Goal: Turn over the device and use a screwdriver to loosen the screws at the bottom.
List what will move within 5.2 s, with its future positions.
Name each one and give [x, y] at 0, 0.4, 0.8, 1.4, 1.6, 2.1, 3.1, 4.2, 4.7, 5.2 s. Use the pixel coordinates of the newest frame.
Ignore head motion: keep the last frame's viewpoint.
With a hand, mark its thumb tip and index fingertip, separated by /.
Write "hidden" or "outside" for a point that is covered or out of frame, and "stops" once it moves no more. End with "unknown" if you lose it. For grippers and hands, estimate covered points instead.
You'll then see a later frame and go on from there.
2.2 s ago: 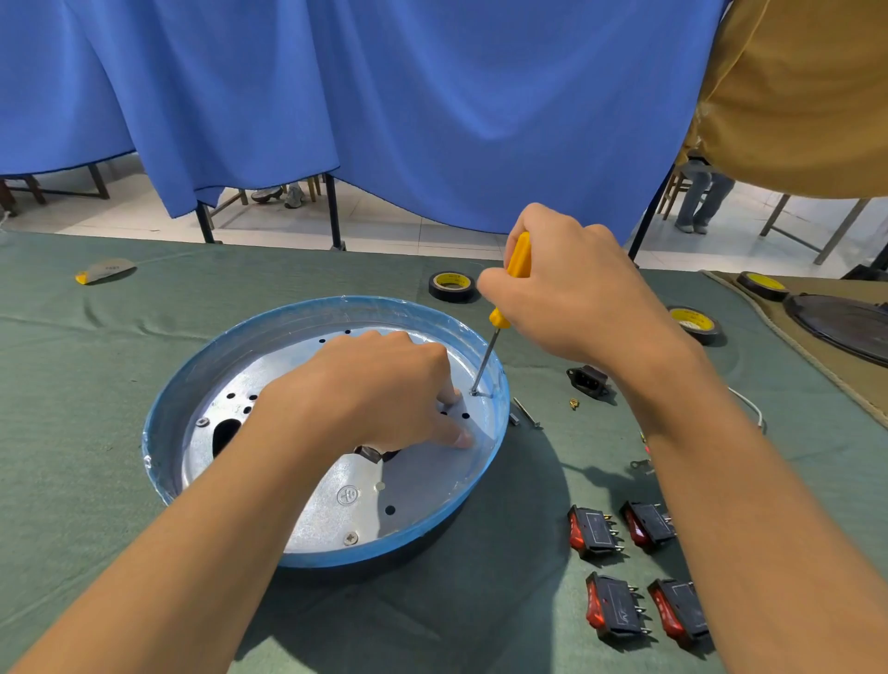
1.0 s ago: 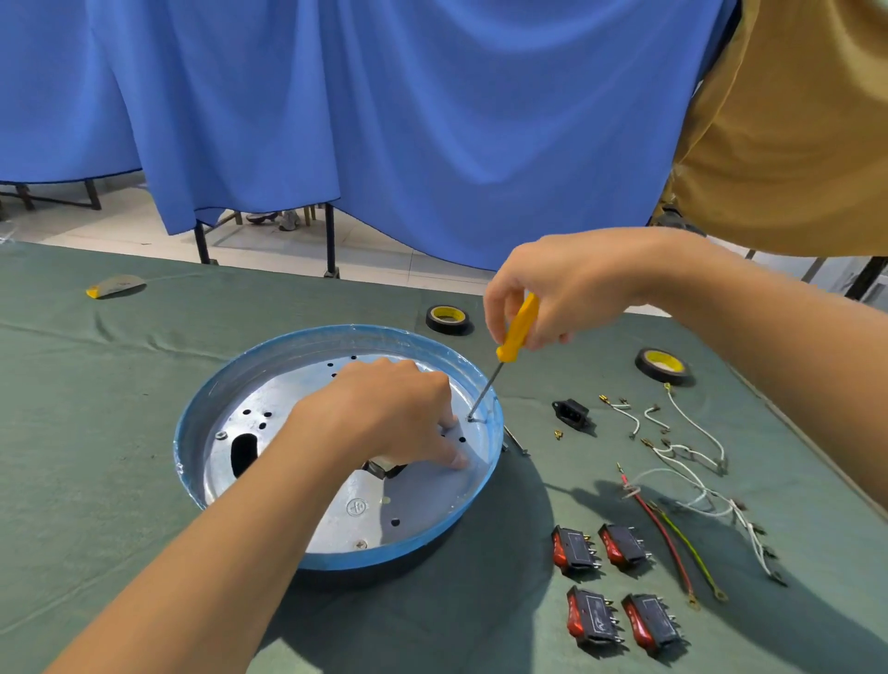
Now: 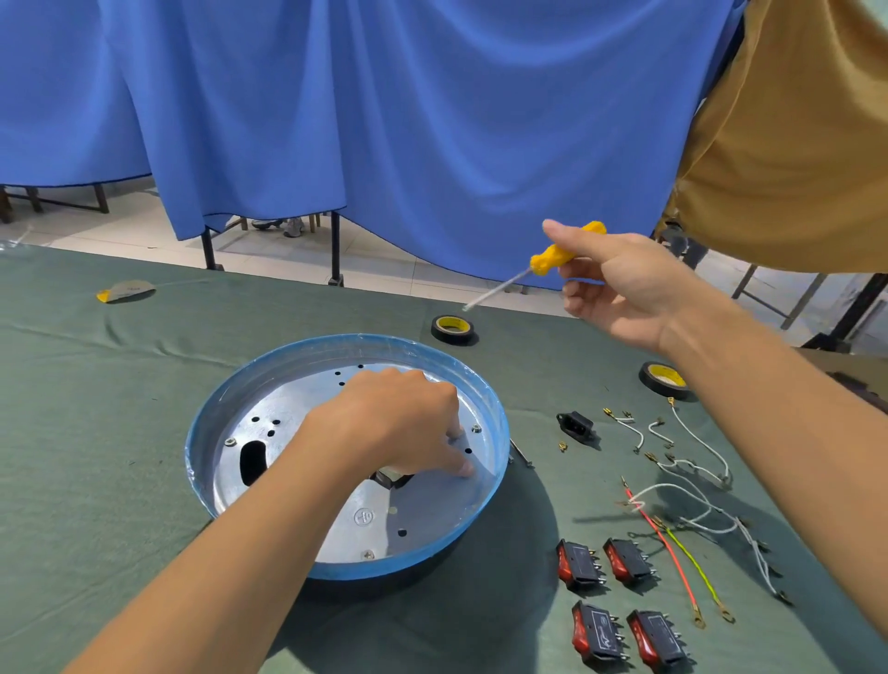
yellow-handled screwdriver: [538, 264] [514, 346] [482, 391] [468, 399] [473, 365] [544, 355] [492, 380] [509, 403] [484, 409] [498, 366]
round blue appliance base with metal plate: [347, 454] [347, 454] [347, 454] [347, 454] [347, 454] [345, 455] [346, 453] [304, 440] stops
long silver screw: [476, 429] [476, 429] [476, 426] [476, 420] [476, 418] [521, 367] hidden [516, 420] stops
left hand: [481, 463]/[456, 438] [482, 462]/[461, 438] [485, 458]/[468, 433] [482, 456]/[462, 440] [482, 457]/[456, 444] [483, 454]/[464, 431] [484, 452]/[475, 434] [438, 424]/[431, 429] stops
right hand: [535, 235]/[551, 260] [486, 383]/[486, 374] [465, 431]/[479, 412] [465, 439]/[488, 415] [476, 403]/[496, 381] [534, 380]/[532, 375] [476, 412]/[499, 411] [440, 386]/[460, 395] [458, 462]/[469, 452] [487, 410]/[488, 405]

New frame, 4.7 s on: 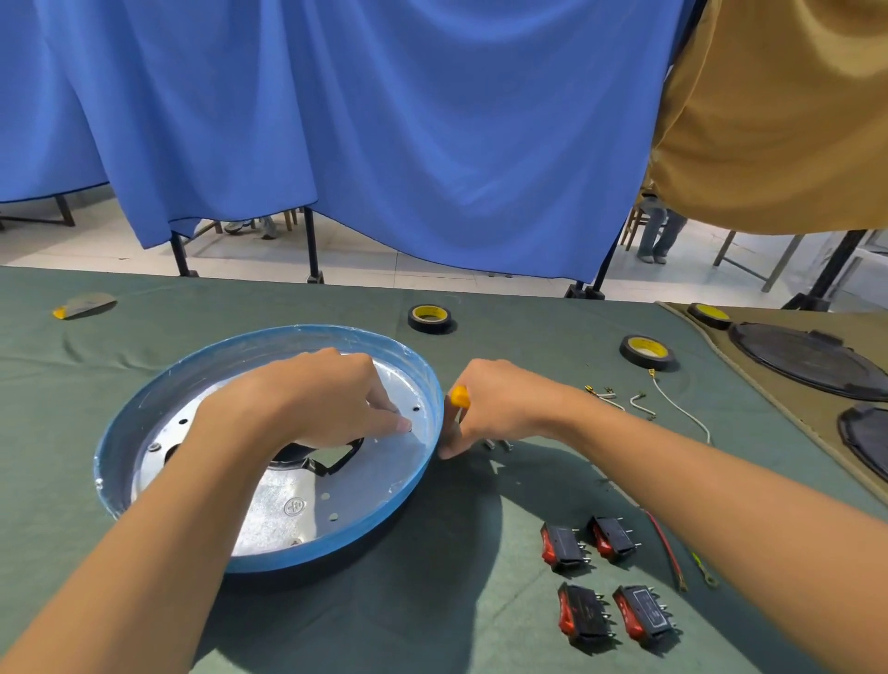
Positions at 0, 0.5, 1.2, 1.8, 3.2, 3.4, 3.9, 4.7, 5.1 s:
yellow-handled screwdriver: [461, 397] [472, 353] [474, 366] [491, 453] [491, 415] [497, 425] [511, 377] [535, 331] [496, 334]
round blue appliance base with metal plate: [271, 446] [270, 446] [271, 447] [278, 444] [305, 442] [296, 441] [352, 452] [336, 473] [328, 473]
left hand: [415, 415]/[405, 417] [414, 416]/[404, 421] [413, 414]/[398, 426] [376, 399]/[341, 399] [329, 334]/[303, 339] [264, 363]/[231, 344] [275, 365]/[256, 390] [412, 387]/[376, 356] [462, 475]/[463, 411]
right hand: [437, 453]/[448, 442] [465, 398]/[465, 393] [470, 392]/[485, 386] [421, 437]/[426, 432] [435, 421]/[441, 404] [450, 421]/[449, 400] [455, 383]/[467, 363] [469, 295]/[483, 313] [490, 277]/[491, 286]

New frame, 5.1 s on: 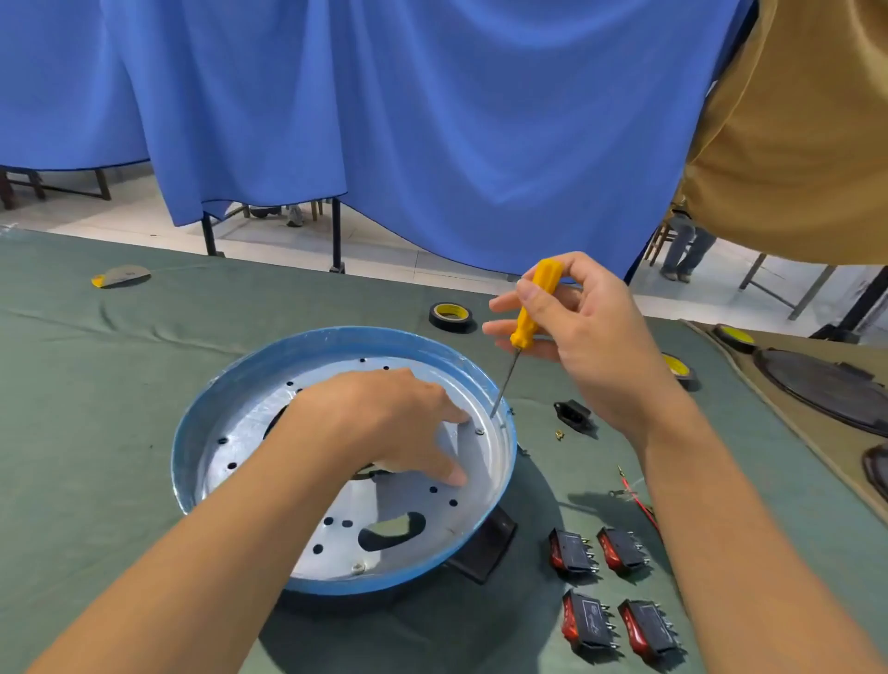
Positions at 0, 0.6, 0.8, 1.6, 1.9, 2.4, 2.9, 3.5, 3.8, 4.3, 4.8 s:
yellow-handled screwdriver: [522, 335] [512, 348] [506, 353] [516, 357] [517, 359] [521, 361] [517, 359] [501, 354] [508, 358] stops
right hand: [521, 278]/[521, 287] [511, 294]/[511, 304] [501, 301]/[506, 310] [499, 299]/[508, 284] [508, 306]/[503, 305] [514, 307]/[527, 316] [491, 302]/[526, 318] [475, 296]/[491, 283] [506, 303]/[495, 296] [489, 315]/[512, 310] [487, 299]/[520, 314]

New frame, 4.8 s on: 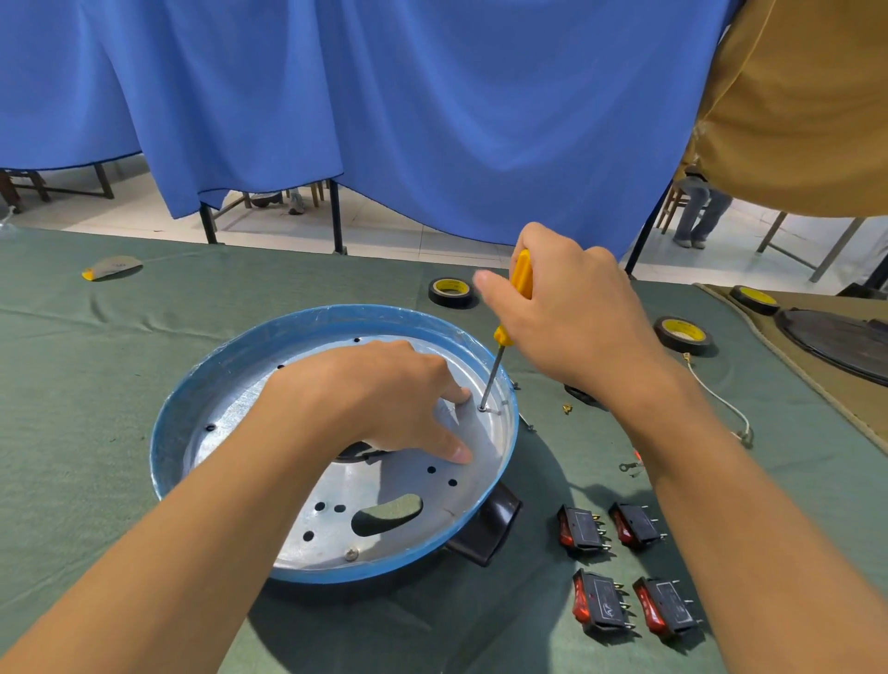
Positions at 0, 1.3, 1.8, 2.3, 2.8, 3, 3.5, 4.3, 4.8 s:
right hand: [479, 265]/[517, 279] [491, 287]/[519, 263] [495, 283]/[507, 265] [495, 282]/[510, 264] [492, 283]/[512, 269] [475, 278]/[510, 277] [482, 278]/[510, 273] [487, 279]/[511, 274] [474, 275]/[506, 276]

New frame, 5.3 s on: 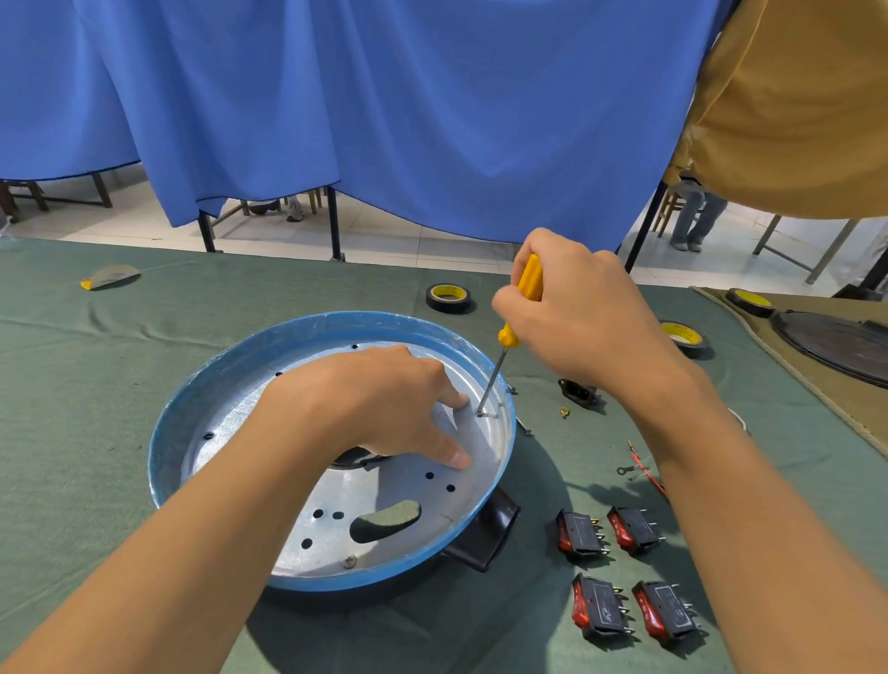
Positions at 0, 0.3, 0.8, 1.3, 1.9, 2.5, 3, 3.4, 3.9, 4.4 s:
left hand: [480, 447]/[482, 387] [483, 446]/[482, 388] [481, 447]/[483, 389] [481, 446]/[483, 389] [480, 447]/[482, 390] [480, 446]/[481, 392] [478, 448]/[481, 388] [478, 447]/[480, 391] [475, 442]/[470, 391] [475, 430]/[473, 398]
right hand: [493, 280]/[516, 285] [490, 289]/[512, 286] [476, 269]/[515, 292] [492, 288]/[513, 280] [468, 287]/[500, 276] [469, 274]/[508, 284] [487, 283]/[511, 291] [473, 269]/[516, 289] [481, 291]/[501, 302] [474, 296]/[512, 306]

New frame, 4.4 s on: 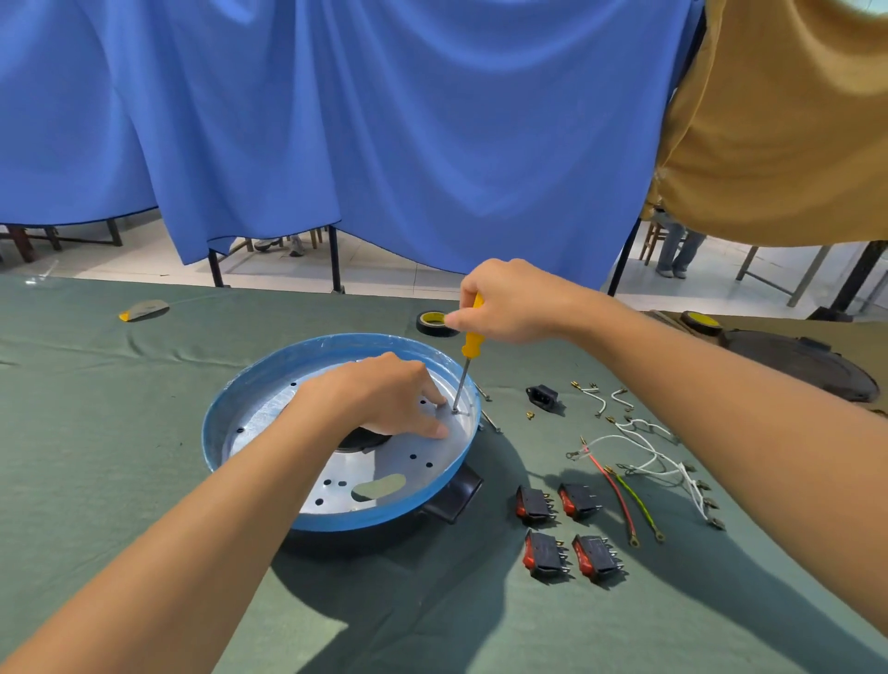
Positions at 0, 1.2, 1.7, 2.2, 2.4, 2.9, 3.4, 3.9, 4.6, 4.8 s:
yellow-handled screwdriver: [470, 349] [474, 348] [502, 323] [574, 302] [560, 396] [549, 404] [474, 424] [476, 374] [438, 364] [480, 405]
round blue appliance base with metal plate: [341, 431] [341, 431] [341, 431] [341, 431] [341, 431] [338, 432] [280, 435] [278, 435] [284, 435] [286, 434]
long silver screw: [455, 410] [459, 410] [461, 394] [464, 378] [481, 367] [458, 377] [436, 386] hidden hidden hidden
left hand: [451, 423]/[452, 400] [454, 405]/[462, 409] [465, 411]/[459, 408] [458, 356]/[460, 358] [482, 344]/[480, 343] [469, 363]/[450, 347] [413, 366]/[400, 349] [408, 391]/[367, 403] [378, 398]/[336, 420] [382, 386]/[355, 412]
right hand: [447, 318]/[477, 324] [474, 330]/[463, 325] [495, 308]/[502, 300] [554, 268]/[548, 271] [490, 368]/[479, 370] [504, 361]/[499, 379] [423, 373]/[419, 388] [452, 407]/[470, 412] [435, 379]/[448, 379] [392, 354]/[419, 387]

